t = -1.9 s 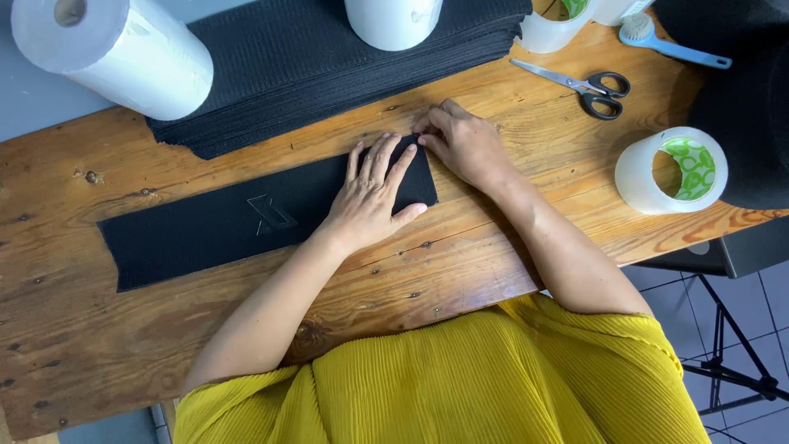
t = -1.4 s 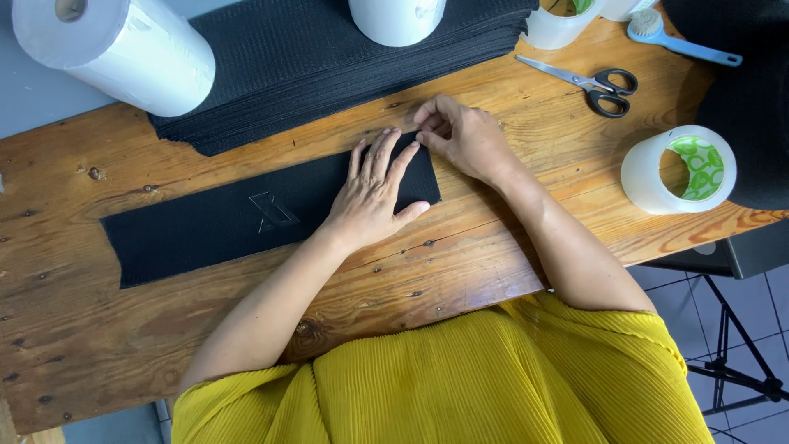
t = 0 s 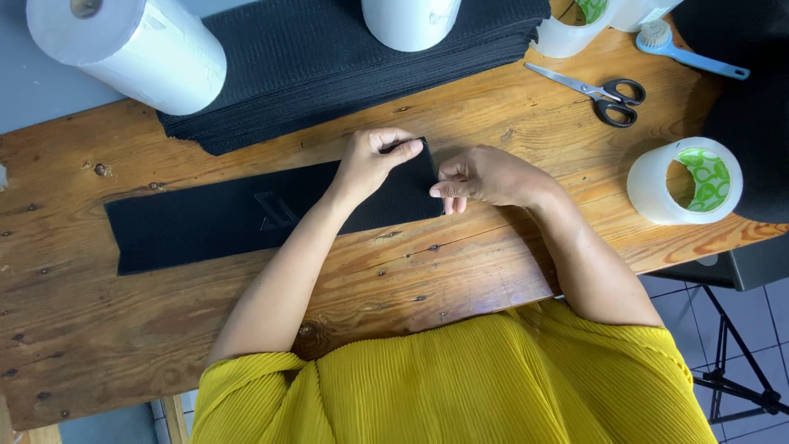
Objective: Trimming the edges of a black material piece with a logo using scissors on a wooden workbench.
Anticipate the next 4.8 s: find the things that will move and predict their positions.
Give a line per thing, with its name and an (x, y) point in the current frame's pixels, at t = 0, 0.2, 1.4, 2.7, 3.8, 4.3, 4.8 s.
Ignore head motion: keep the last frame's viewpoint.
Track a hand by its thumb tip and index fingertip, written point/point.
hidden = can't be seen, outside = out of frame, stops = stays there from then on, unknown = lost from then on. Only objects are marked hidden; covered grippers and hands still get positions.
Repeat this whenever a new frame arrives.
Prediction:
left hand: (426, 141)/(425, 144) (424, 140)/(425, 142) (422, 140)/(422, 138) (412, 134)/(402, 143) stops
right hand: (432, 195)/(442, 207) (432, 196)/(441, 207) (428, 191)/(444, 199) (422, 191)/(436, 202) (432, 160)/(436, 179) (430, 199)/(438, 205) (424, 188)/(437, 190)

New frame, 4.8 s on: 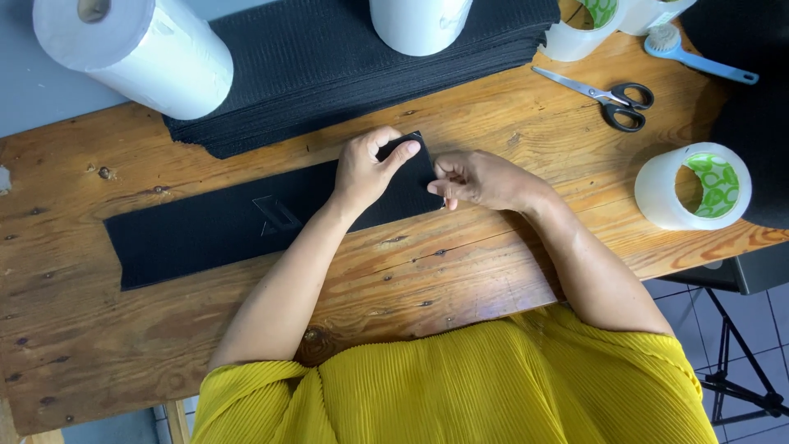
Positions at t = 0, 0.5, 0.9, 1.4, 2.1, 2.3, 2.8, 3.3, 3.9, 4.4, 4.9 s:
black-handled scissors: (603, 96) (603, 96) (603, 96) (603, 96) (603, 96) (603, 96) (603, 96) (603, 96) (568, 109) (548, 132) (552, 148)
right hand: (431, 194)/(443, 196) (429, 171)/(434, 172) (428, 156)/(432, 150) (430, 154)/(427, 144) (421, 185)/(438, 189) (421, 189)/(438, 192) (421, 185)/(438, 196) (604, 96)/(609, 84) (575, 128)/(606, 128) (550, 160)/(585, 159) (561, 177)/(582, 171)

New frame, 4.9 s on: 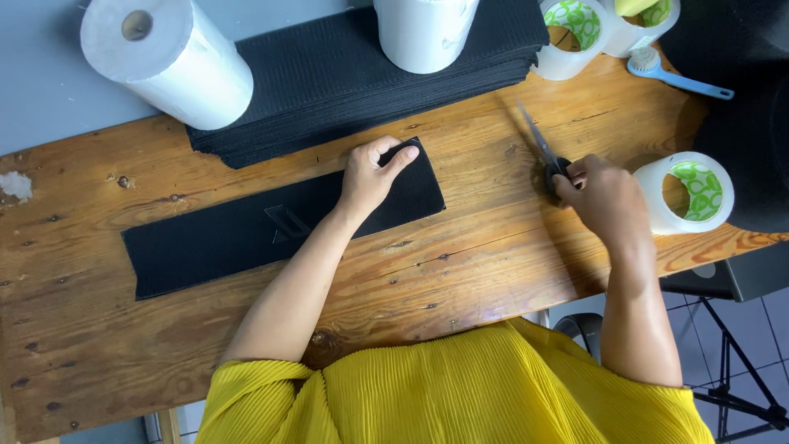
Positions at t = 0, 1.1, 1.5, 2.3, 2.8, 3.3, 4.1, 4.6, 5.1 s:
black fabric strip with logo: (286, 222) (288, 220) (288, 220) (289, 222) (291, 221) (291, 219) (292, 221) (367, 194) (421, 180)
black-handled scissors: (549, 157) (459, 195) (486, 186) (556, 131) (567, 139) stops
left hand: (419, 146)/(411, 156) (421, 147)/(415, 158) (424, 149)/(415, 157) (424, 155)/(421, 158) (427, 152)/(421, 159) (422, 149)/(422, 160) (422, 147)/(421, 162) (352, 191)/(346, 157) (277, 219)/(270, 183)
right hand: (557, 184)/(577, 179) (455, 214)/(459, 234) (497, 216)/(498, 202) (557, 135)/(558, 122) (431, 170)/(433, 164) (432, 171)/(437, 174) (431, 173)/(437, 177) (504, 133)/(508, 134) (558, 109)/(562, 110)

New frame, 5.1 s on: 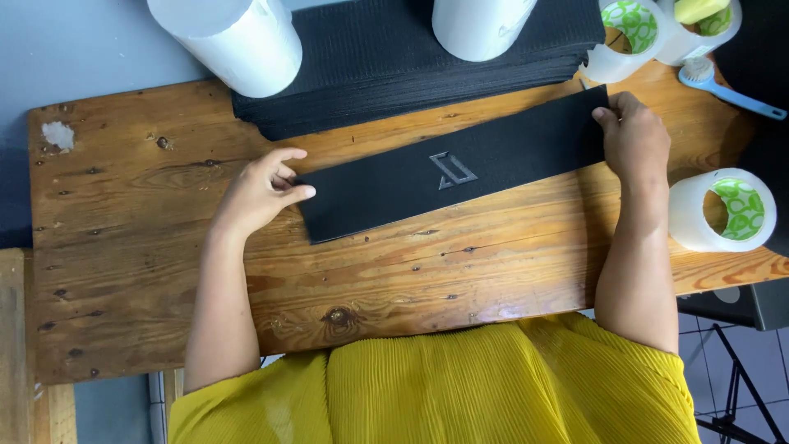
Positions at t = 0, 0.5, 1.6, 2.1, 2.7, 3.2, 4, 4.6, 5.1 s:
black fabric strip with logo: (454, 169) (460, 155) (459, 148) (461, 147) (417, 161) (404, 169) (408, 166) (419, 164) (423, 167)
left hand: (310, 192)/(305, 156) (308, 167)/(306, 159) (301, 168)/(305, 143) (301, 176)/(274, 152) (273, 174)/(263, 142) (257, 183)/(250, 156) (260, 176)/(247, 169) (270, 175)/(251, 180) (271, 183)/(258, 180)
right hand: (601, 112)/(604, 113) (610, 104)/(618, 111) (614, 103)/(617, 107) (618, 102)/(623, 112) (574, 121)/(586, 132) (556, 127)/(562, 136) (560, 130)/(568, 141) (574, 129)/(581, 136) (577, 128)/(587, 138)

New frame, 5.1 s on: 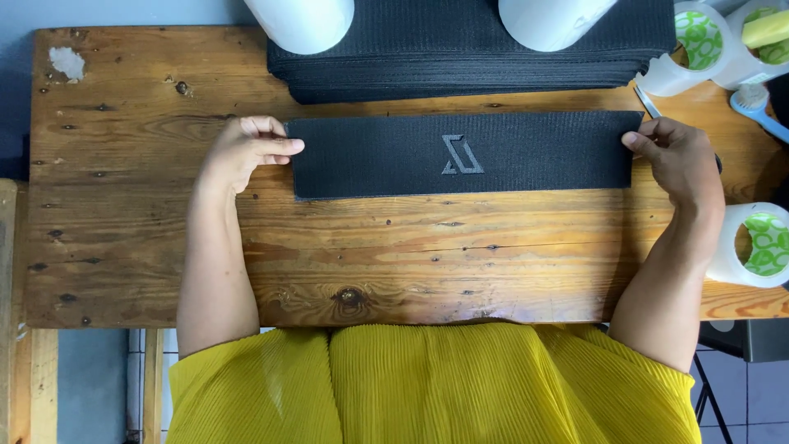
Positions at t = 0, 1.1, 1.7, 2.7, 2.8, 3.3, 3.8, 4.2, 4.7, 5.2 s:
black fabric strip with logo: (462, 154) (356, 162) (354, 164) (353, 168) (356, 167) (368, 174) (360, 179) stops
left hand: (300, 147)/(288, 142) (197, 136)/(188, 133) (196, 137)/(186, 137) (197, 141)/(185, 132) (199, 141)/(188, 134) (198, 136)/(184, 130) (529, 140)/(523, 134) (516, 148)/(510, 148) (515, 148)/(511, 151) (512, 158)/(506, 154)
right hand: (627, 136)/(635, 148) (531, 166)/(542, 178) (529, 172)/(547, 183) (522, 170)/(535, 180) (525, 168)/(536, 179) (526, 173)/(542, 183) (515, 179)/(518, 180) (516, 177)/(517, 177) (529, 173)/(524, 172) (520, 185)/(521, 187)

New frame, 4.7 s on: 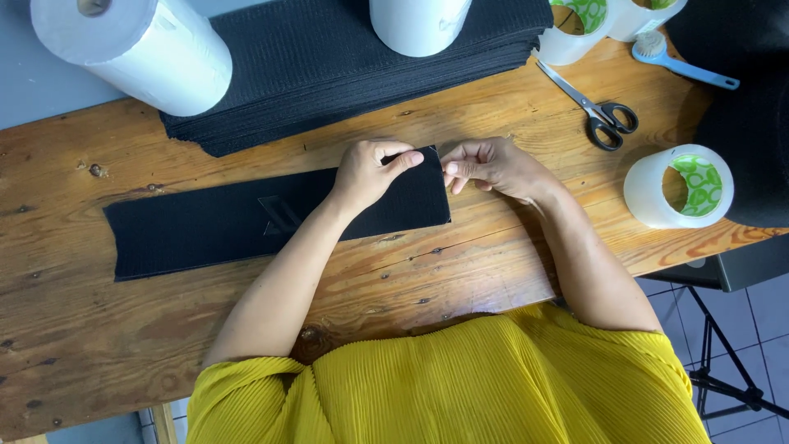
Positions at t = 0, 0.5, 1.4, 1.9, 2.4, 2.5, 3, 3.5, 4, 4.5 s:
black-handled scissors: (590, 109) (590, 109) (562, 123) (495, 170) (460, 189) (461, 186) (459, 191) (454, 191) stops
left hand: (423, 152)/(422, 155) (426, 160)/(422, 157) (422, 158)/(418, 157) (420, 159)/(420, 163) (422, 163)/(422, 165) stops
right hand: (446, 172)/(443, 171) (441, 184)/(444, 185) (566, 155)/(598, 137) (496, 197)/(489, 192) (465, 212)/(470, 223) (468, 208)/(474, 221) (465, 211)/(473, 226) (462, 209)/(466, 223) (456, 206)/(462, 223) (453, 207)/(458, 223)

